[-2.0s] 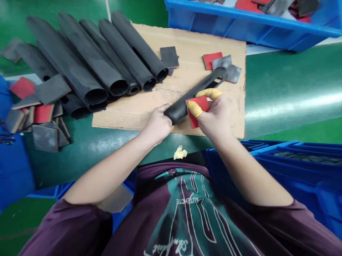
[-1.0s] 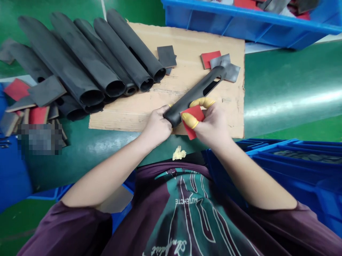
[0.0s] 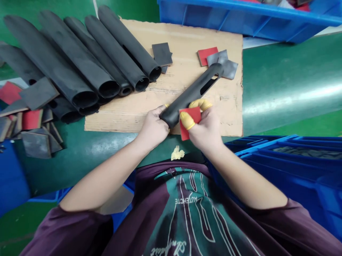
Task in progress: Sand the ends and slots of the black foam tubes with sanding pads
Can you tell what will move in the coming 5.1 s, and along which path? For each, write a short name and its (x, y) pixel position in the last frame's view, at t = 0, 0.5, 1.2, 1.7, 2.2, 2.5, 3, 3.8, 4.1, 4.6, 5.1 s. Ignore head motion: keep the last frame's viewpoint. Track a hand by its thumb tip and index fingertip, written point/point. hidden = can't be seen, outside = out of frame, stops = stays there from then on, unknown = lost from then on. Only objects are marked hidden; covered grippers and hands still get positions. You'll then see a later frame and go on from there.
red and gray sanding pad: (190, 122) (194, 117) (191, 121) (190, 125) (187, 127) (186, 128) (187, 124) (196, 115) (200, 112) (202, 114) (202, 113)
left hand: (172, 124)/(176, 114) (170, 124)/(174, 115) (170, 122)/(173, 115) (171, 122)/(173, 112) (171, 121)/(173, 112) (169, 122)/(174, 112) (169, 122)/(172, 111) (167, 123)/(173, 112) (166, 123)/(171, 111) (165, 120)/(170, 111) (163, 120)/(169, 112)
right hand: (179, 107)/(193, 106) (181, 108)/(193, 107) (177, 114)/(190, 111) (179, 112)/(191, 110) (181, 109)/(191, 110) (181, 110)/(191, 111) (181, 109)/(191, 112) (184, 109)/(195, 110) (186, 105)/(199, 107) (197, 103)/(204, 103) (199, 103)/(204, 102)

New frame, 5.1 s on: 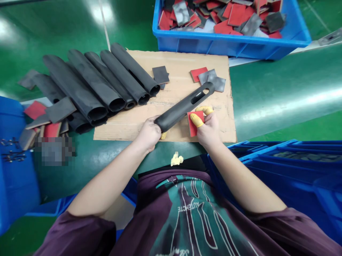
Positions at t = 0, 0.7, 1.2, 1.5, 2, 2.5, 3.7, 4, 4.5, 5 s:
black slotted foam tube: (185, 106) (188, 112) (191, 115) (192, 112) (196, 108) (222, 169) (217, 169) (241, 208) (221, 170) (213, 165)
red and gray sanding pad: (196, 122) (205, 110) (199, 119) (209, 119) (205, 118) hidden (263, 163) (338, 238) (275, 168) (264, 164)
left hand: (162, 129)/(167, 122) (166, 132)/(170, 125) (168, 131)/(168, 126) (171, 131)/(175, 124) (186, 131)/(176, 111) (232, 187)/(221, 148) (196, 189)/(194, 166) (214, 241)/(209, 215) (203, 193)/(198, 177) (187, 179)/(183, 164)
right hand: (191, 114)/(197, 113) (194, 107)/(203, 102) (193, 112)/(198, 103) (205, 113)/(211, 103) (204, 113)/(207, 102) unknown

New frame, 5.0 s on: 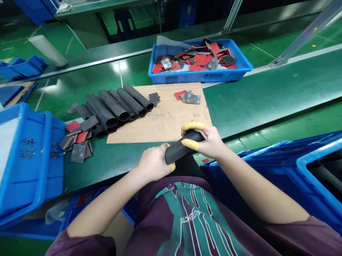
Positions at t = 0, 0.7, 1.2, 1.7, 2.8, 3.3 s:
black slotted foam tube: (183, 146) (181, 140) (160, 120) (157, 121) stops
red and gray sanding pad: (201, 133) (196, 124) (196, 116) (181, 118) stops
left hand: (171, 163)/(169, 153) (176, 159)/(173, 151) (166, 123)/(166, 124) (160, 119)/(163, 123) stops
right hand: (181, 140)/(181, 131) (184, 134)/(179, 116) (220, 100)/(192, 106) (192, 106)/(176, 112) stops

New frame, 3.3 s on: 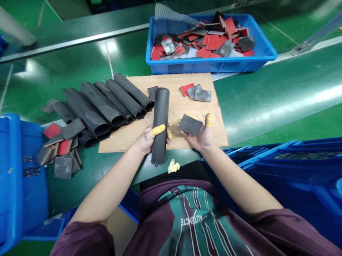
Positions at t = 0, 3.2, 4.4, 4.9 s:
black slotted foam tube: (160, 126) (124, 85) stops
left hand: (167, 126)/(168, 127) (152, 75)/(133, 54) (183, 137)/(181, 115) (183, 136)/(176, 116)
right hand: (208, 110)/(184, 117) (210, 110)/(187, 116) (199, 115)/(183, 115) (201, 117)/(182, 116)

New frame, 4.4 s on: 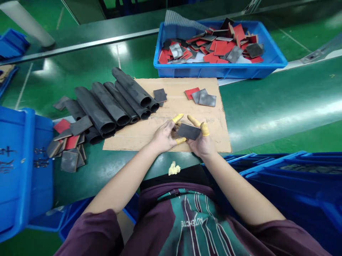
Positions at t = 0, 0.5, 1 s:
red and gray sanding pad: (188, 132) (186, 127) (183, 123)
left hand: (186, 139)/(184, 118) (185, 139)/(180, 119) (185, 134)/(177, 121)

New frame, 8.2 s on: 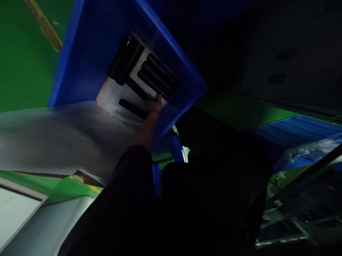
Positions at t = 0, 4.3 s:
black foam tube: (137, 89) (144, 92)

